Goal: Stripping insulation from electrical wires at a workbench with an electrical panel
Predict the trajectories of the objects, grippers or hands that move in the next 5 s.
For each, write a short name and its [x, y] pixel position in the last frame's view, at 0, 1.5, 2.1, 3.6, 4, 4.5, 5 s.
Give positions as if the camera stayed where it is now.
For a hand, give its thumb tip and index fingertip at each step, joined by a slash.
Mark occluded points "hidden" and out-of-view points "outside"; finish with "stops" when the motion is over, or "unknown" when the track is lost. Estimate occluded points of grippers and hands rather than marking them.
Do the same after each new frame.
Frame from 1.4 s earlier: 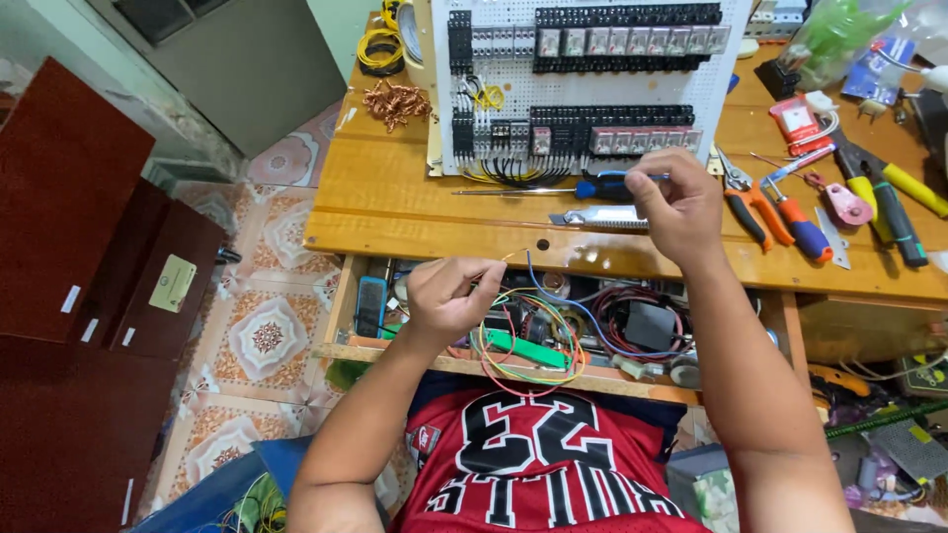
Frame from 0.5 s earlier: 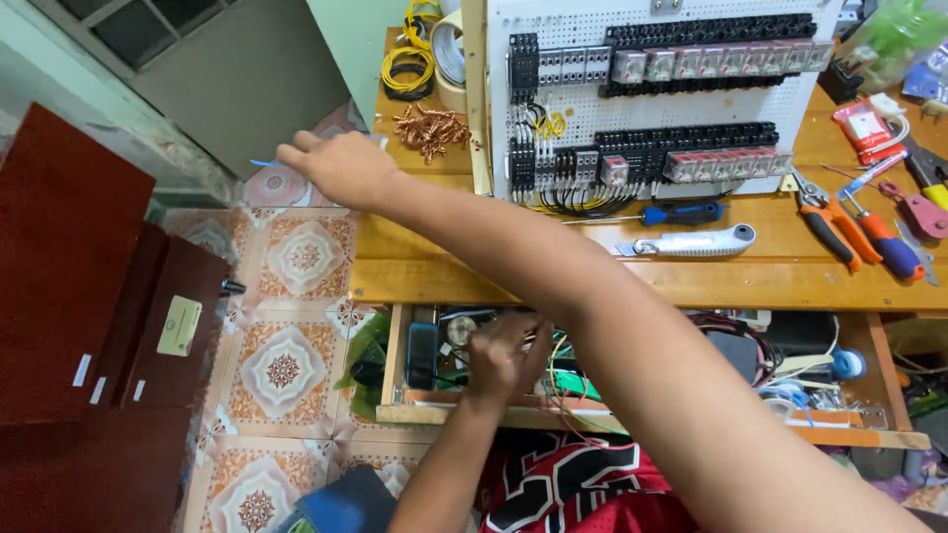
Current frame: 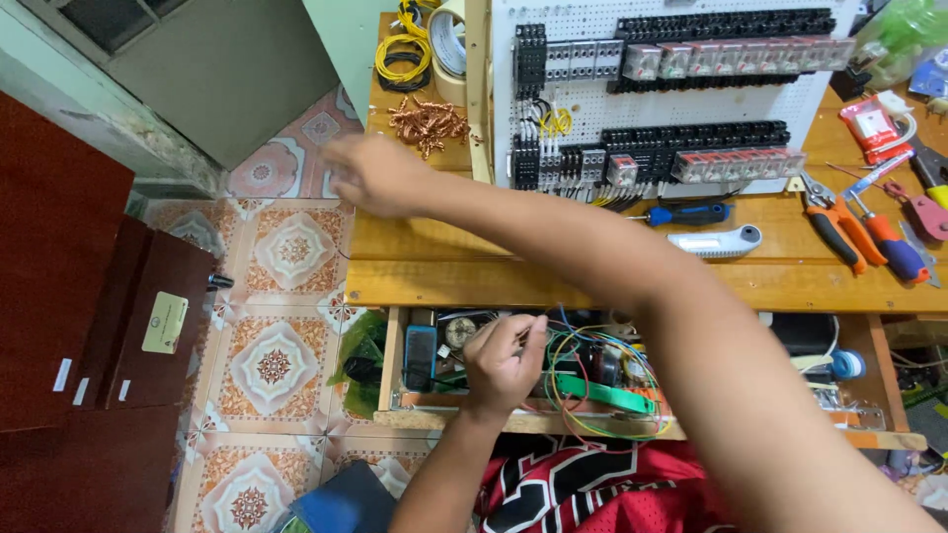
long blue wire: [592, 330] [675, 265] [704, 261] [698, 287] [673, 268] [750, 275] [757, 284]
left hand: [544, 320]/[540, 328] [658, 257]/[660, 254] [619, 251]/[618, 248] [612, 245]/[616, 242] [656, 266]/[660, 258] [637, 239]/[630, 242] [644, 250]/[636, 253]
right hand: [336, 190]/[326, 171] [689, 275]/[677, 272] [702, 256]/[698, 253] [698, 261]/[699, 244] [685, 273]/[678, 272] [784, 278]/[791, 288] [793, 279]/[800, 303]

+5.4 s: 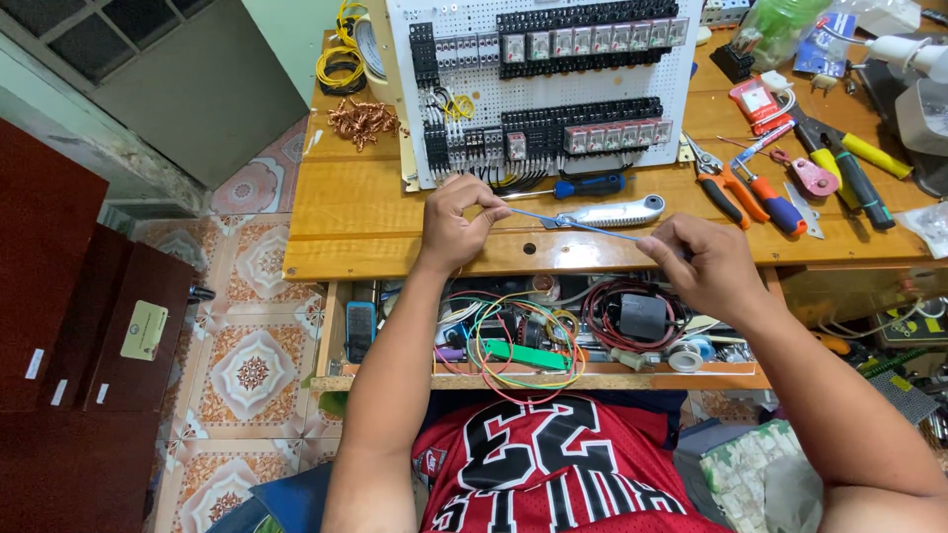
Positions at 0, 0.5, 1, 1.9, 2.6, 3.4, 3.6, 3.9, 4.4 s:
silver utility knife: [607, 213] [607, 213] [607, 213] [607, 213] [607, 213] [579, 215] [580, 217] [586, 194] [575, 216]
long blue wire: [610, 232] [616, 232] [615, 233] [608, 224] [600, 224] [571, 229] [570, 230] [581, 227] [552, 229]
left hand: [512, 206]/[505, 209] [510, 206]/[503, 210] [511, 210]/[504, 214] [501, 222]/[502, 218] [497, 235]/[496, 232] [493, 234]/[491, 233] [493, 234]/[491, 232] [490, 233]/[487, 233] [487, 229]/[484, 229]
right hand: [643, 243]/[655, 254] [658, 228]/[657, 250] [653, 243]/[662, 240] [635, 229]/[645, 228] [611, 224]/[621, 204] [583, 230]/[592, 212] [583, 235]/[588, 209] [593, 215]/[589, 188] [570, 234]/[577, 211]

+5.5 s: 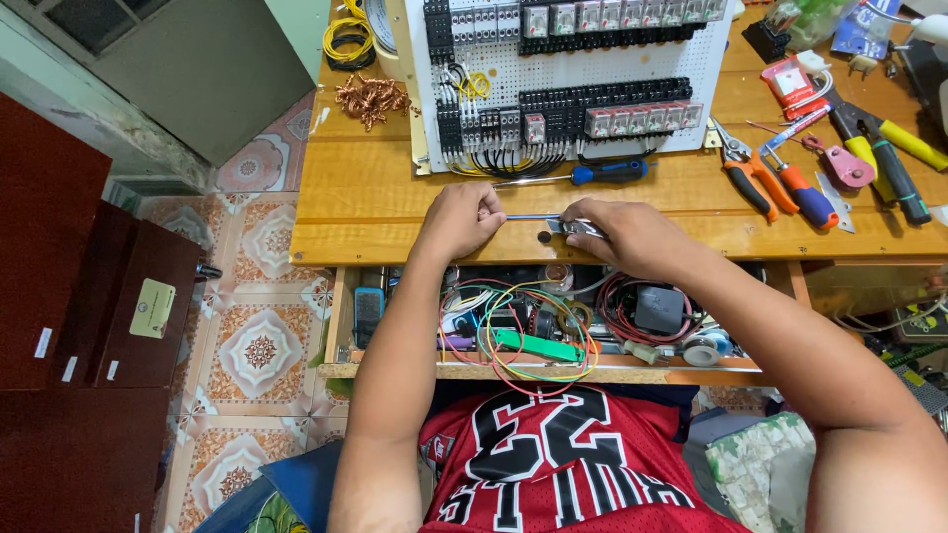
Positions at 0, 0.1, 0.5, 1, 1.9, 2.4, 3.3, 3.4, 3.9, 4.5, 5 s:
silver utility knife: [582, 228] [582, 228] [581, 225] [557, 215] [524, 215] stops
long blue wire: [548, 218] [548, 217] [544, 217] [527, 219] [510, 218] [507, 219] [721, 205] [722, 206] [726, 204] stops
right hand: [572, 240]/[567, 219] [570, 240]/[567, 220] [572, 237]/[570, 217] [548, 224]/[543, 211] [523, 216]/[522, 216] [517, 220]/[518, 223] [519, 214]/[510, 219] [518, 216]/[507, 221] [518, 214]/[510, 221] [520, 212]/[512, 219] [526, 210]/[516, 217]

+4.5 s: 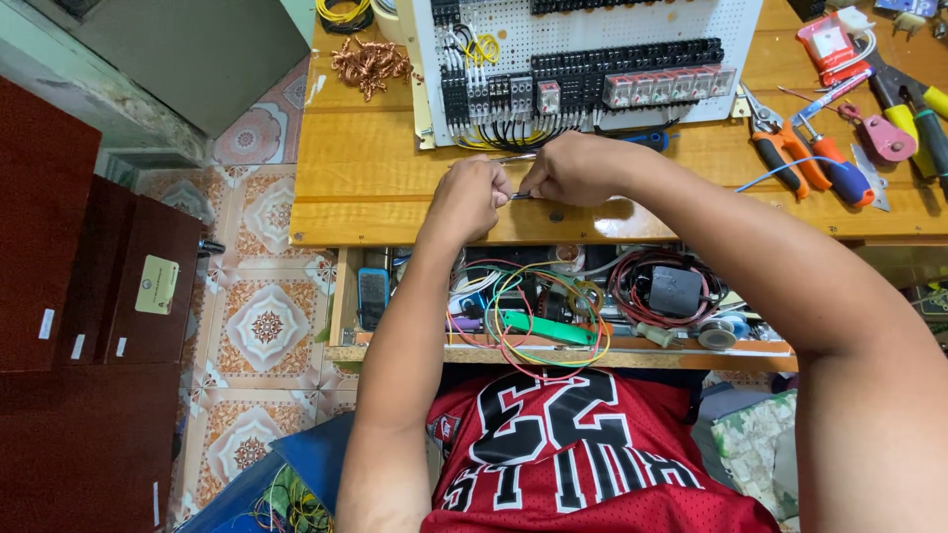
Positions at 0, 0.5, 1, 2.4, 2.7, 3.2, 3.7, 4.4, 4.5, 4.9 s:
silver utility knife: [530, 194] [529, 195] [530, 195] [568, 198] [601, 215] [584, 224] [590, 237] stops
long blue wire: [755, 181] [759, 179] [760, 178] [743, 204] [686, 193] [677, 191] [708, 222] [608, 258] [609, 255] [605, 261]
left hand: [503, 198]/[501, 200] [507, 199]/[504, 203] [506, 196]/[507, 200] [518, 198]/[518, 194] [517, 187]/[510, 182] [524, 186]/[511, 178] [539, 173]/[522, 181] [551, 176]/[542, 178] [553, 176]/[540, 176] [558, 183]/[545, 192]
right hand: [533, 190]/[523, 198] [538, 188]/[528, 195] [541, 189]/[528, 195] [563, 196]/[550, 192] [556, 223]/[544, 206] [530, 231]/[524, 214] [542, 175]/[531, 171] [555, 181]/[545, 156] [559, 185]/[546, 151] [552, 197]/[541, 155]

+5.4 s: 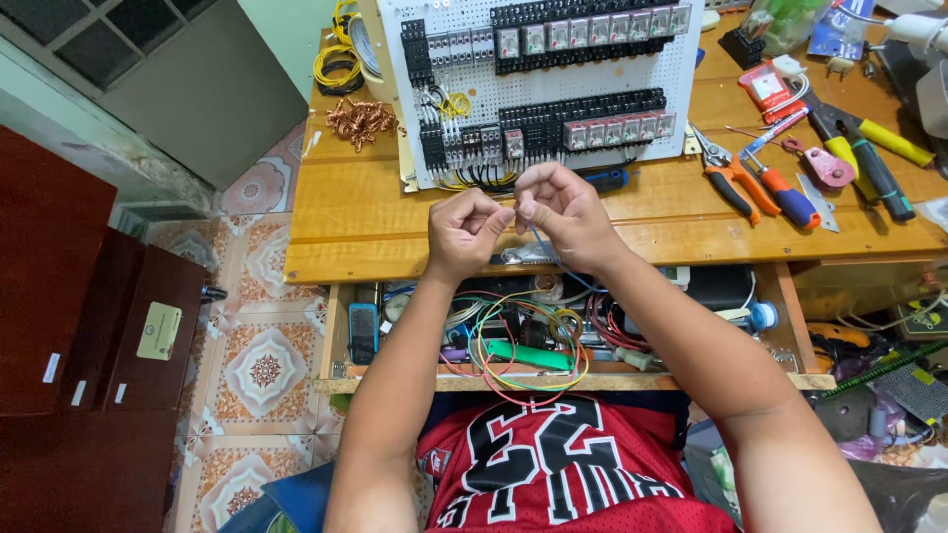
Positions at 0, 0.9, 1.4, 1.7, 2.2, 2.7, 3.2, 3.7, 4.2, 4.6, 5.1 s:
long blue wire: [566, 269] [543, 262] [569, 263] [573, 263] [524, 261] [522, 240] [528, 233] [542, 216] [577, 211] [594, 215] [640, 232]
left hand: [513, 207]/[505, 220] [558, 286]/[510, 288] [558, 277]/[507, 312] [556, 288]/[505, 322] [489, 247]/[477, 271] [508, 244]/[510, 229] [512, 226]/[508, 230] [500, 221]/[496, 221] [493, 220]/[491, 218] [491, 225]/[492, 226] [488, 226]/[489, 226]
right hand: [520, 205]/[518, 180] [556, 254]/[570, 283] [587, 251]/[597, 277] [584, 253]/[595, 281] [518, 288]/[512, 273] [524, 257]/[525, 266] [545, 230]/[534, 240] [560, 215]/[557, 207] [561, 213]/[561, 207] [572, 216]/[572, 211] [531, 276]/[528, 243]

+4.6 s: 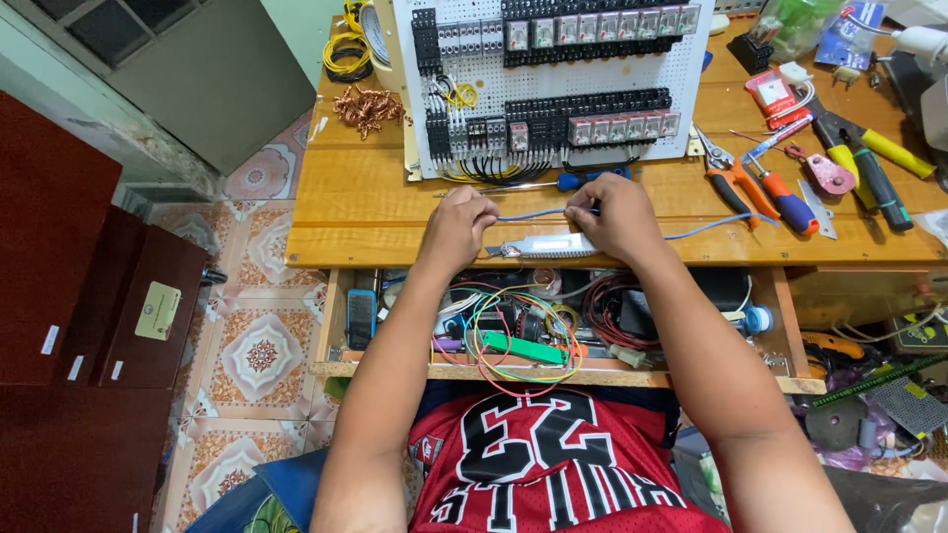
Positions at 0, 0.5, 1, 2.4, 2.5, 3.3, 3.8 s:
silver utility knife: [551, 246] [535, 245] [527, 238] [500, 221] [497, 220] [494, 213] [489, 211]
long blue wire: [595, 212] [640, 230] [646, 234] [669, 232] [669, 232] [675, 228] [680, 224]
right hand: [574, 212]/[573, 206] [530, 268]/[529, 236] [548, 257]/[537, 231] [532, 231]/[519, 223] [531, 231]/[517, 222] [525, 230]/[509, 218] [524, 229]/[505, 216]

